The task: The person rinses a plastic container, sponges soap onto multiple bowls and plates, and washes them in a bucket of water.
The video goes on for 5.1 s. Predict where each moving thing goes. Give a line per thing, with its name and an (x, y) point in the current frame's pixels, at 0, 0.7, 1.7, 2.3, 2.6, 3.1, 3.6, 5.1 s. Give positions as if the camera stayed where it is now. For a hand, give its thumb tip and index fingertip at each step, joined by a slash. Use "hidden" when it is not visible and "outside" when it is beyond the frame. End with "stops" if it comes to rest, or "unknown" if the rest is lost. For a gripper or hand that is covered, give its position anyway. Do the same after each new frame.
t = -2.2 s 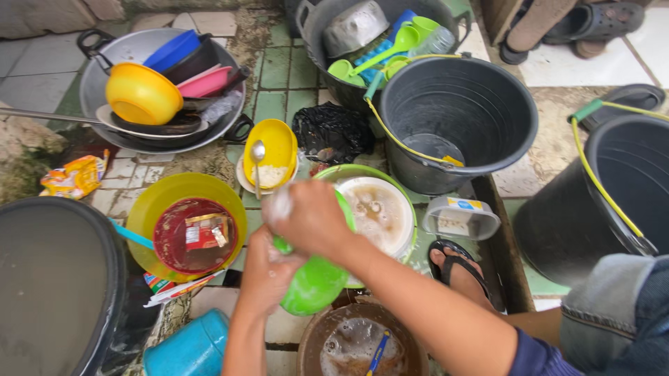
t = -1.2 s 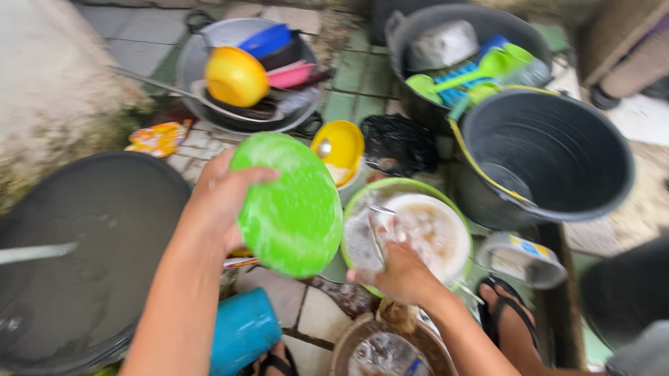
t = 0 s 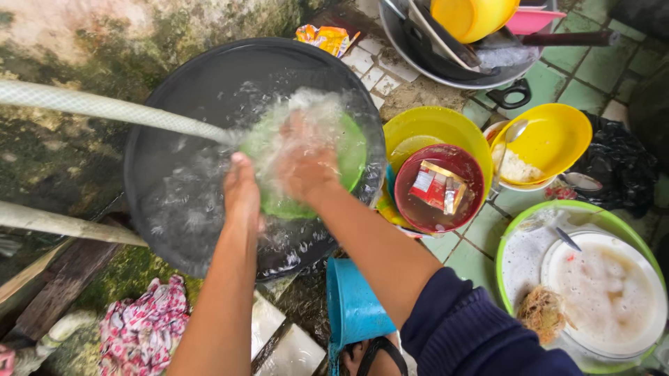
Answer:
green plastic plate: (308, 162) (288, 165) (269, 184) (278, 122) (268, 67) outside outside outside
left hand: (242, 161)/(252, 169) (223, 163)/(241, 160) (225, 188)/(231, 188) (291, 164)/(285, 159) (306, 126)/(311, 122) (653, 57)/(623, 32) outside (426, 123)/(405, 114)
right hand: (279, 174)/(284, 142) (257, 186)/(253, 151) (296, 173)/(319, 145) (322, 105)/(319, 108) (349, 76)/(346, 47) outside outside (496, 152)/(475, 129)

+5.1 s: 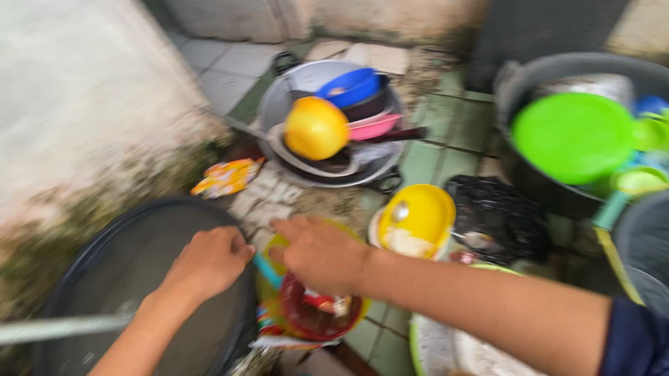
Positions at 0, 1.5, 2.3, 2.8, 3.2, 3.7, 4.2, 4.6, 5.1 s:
bunch of spoons, one green-handled: hidden (145, 253) (178, 324) (190, 345) (191, 323) (212, 329) (176, 315) (210, 323) (197, 292)
left hand: (251, 254)/(241, 246) (180, 312)/(174, 301) (145, 308)/(182, 303) (139, 316)/(179, 313) (145, 315)/(185, 315) (180, 320)/(176, 310) (164, 321)/(177, 320) (161, 327)/(179, 328) (196, 325)/(206, 327)
right hand: (301, 267)/(280, 254) (168, 288)/(161, 256) (169, 326)/(165, 286) (175, 366)/(168, 316) (187, 333)/(184, 325) (197, 293)/(206, 287) (165, 292)/(179, 283) (196, 291)/(208, 281) (201, 267)/(199, 256)

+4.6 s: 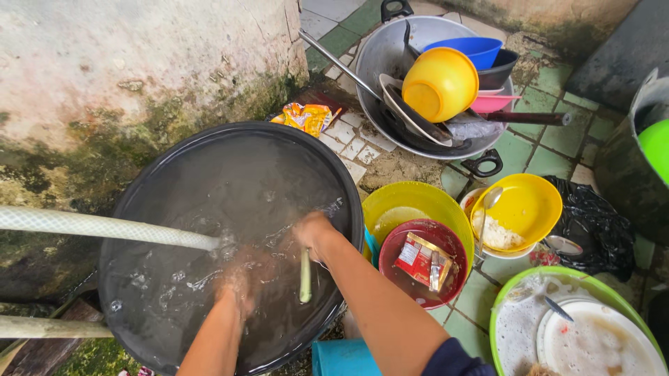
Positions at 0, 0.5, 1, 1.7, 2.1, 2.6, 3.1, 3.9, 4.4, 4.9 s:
bunch of spoons, one green-handled: (306, 261) (307, 225) (322, 205) outside outside outside stops
left hand: (243, 253)/(257, 259) (267, 260)/(274, 265) (285, 205)/(286, 204) outside/(635, 130) outside outside/(665, 143) (663, 192)/(651, 139) (319, 226)/(307, 195) (273, 244)/(264, 222) (267, 301)/(263, 294)
right hand: (291, 225)/(299, 219) (305, 202)/(303, 191) (312, 171)/(309, 159) outside outside outside outside (321, 231)/(319, 210) (281, 246)/(279, 223) (283, 300)/(281, 291)

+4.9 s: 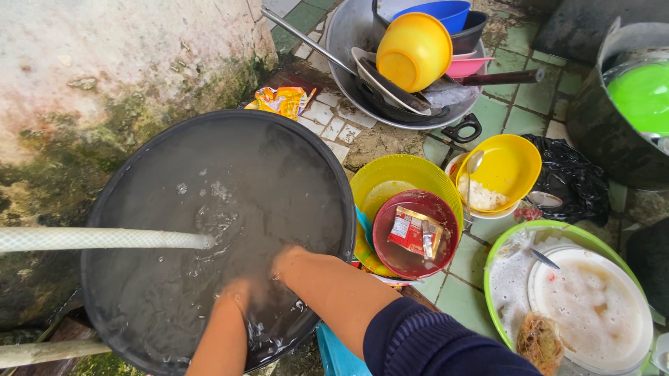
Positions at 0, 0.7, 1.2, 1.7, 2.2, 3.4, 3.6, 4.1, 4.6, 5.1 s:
brown fiber scrubber: (539, 342) (539, 342) (539, 342) (539, 342) (539, 342) (539, 342) (539, 342) (519, 319) outside outside
metal spoon: hidden (255, 268) (271, 221) (280, 157) (591, 91) outside stops
left hand: (262, 283)/(258, 277) (237, 210)/(244, 208) (259, 210)/(260, 216) (268, 150)/(284, 151) (627, 89)/(596, 40) (625, 146)/(619, 87) (574, 186)/(553, 145) (520, 279)/(496, 262) (493, 318)/(480, 311) (521, 329)/(519, 323)
right hand: (278, 280)/(274, 271) (244, 198)/(244, 187) (275, 208)/(283, 204) (287, 152)/(291, 145) (635, 105)/(632, 100) outside outside (489, 341)/(505, 307) outside outside

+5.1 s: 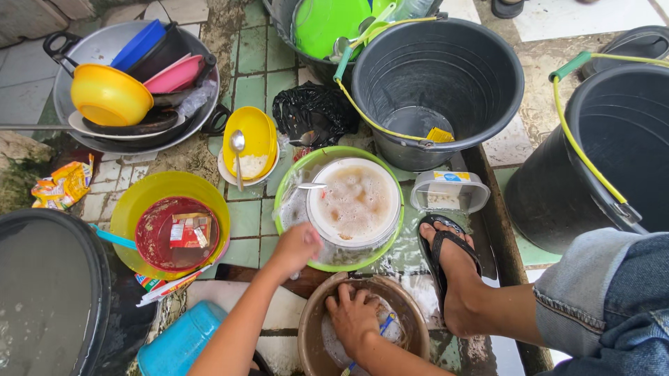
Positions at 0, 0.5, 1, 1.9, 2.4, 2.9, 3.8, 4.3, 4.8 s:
brown fiber scrubber: (358, 311) (347, 299) (341, 298) (316, 216) (323, 187) (358, 180) (313, 217) (308, 264) (353, 300)
metal spoon: (311, 186) (328, 184) (343, 181) (309, 230) (324, 221) (338, 208) (312, 235) (267, 228) (281, 270)
left hand: (320, 249)/(318, 246) (322, 186)/(326, 177) (317, 199)/(321, 191) (312, 252)/(320, 246) (318, 240)/(331, 240) (331, 236)/(342, 239) (294, 233)/(302, 233) (260, 216)/(271, 217) (262, 246)/(266, 244)
right hand: (343, 322)/(339, 302) (332, 306)/(326, 297) (330, 306)/(323, 287) (312, 223)/(313, 208) (312, 190)/(325, 190) (353, 167)/(359, 173) (303, 198)/(304, 205) (282, 250)/(288, 256) (332, 302)/(332, 289)

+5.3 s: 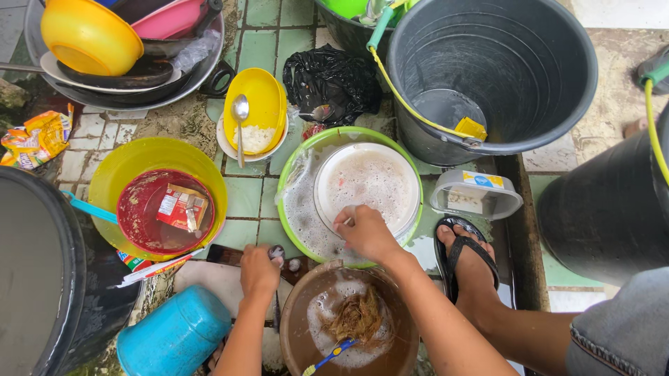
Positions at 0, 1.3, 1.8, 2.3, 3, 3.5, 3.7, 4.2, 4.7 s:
metal spoon: (277, 266) (290, 272) (290, 272) (290, 272) (290, 272) hidden hidden hidden hidden
white plate: (367, 190) (367, 190) (362, 200) (361, 195) (355, 193) (347, 149) (337, 174) (355, 168) (370, 154)
green dish soap pouch: hidden hidden hidden hidden hidden (434, 120) (434, 120) (435, 141) (469, 134)
left hand: (279, 256)/(269, 247) (165, 195)/(131, 191) (333, 218)/(326, 211) (328, 219)/(320, 207) (322, 211)/(311, 214) (323, 165)/(317, 154) (314, 162)/(303, 157) (318, 140)/(306, 134) (351, 83)/(342, 74)
right hand: (335, 229)/(337, 230) (300, 170)/(304, 147) (405, 190)/(419, 174) (395, 186)/(406, 188) (403, 191)/(404, 184) (387, 137)/(378, 129) (420, 83)/(405, 84) (409, 135)/(425, 126) (445, 122)/(434, 126)

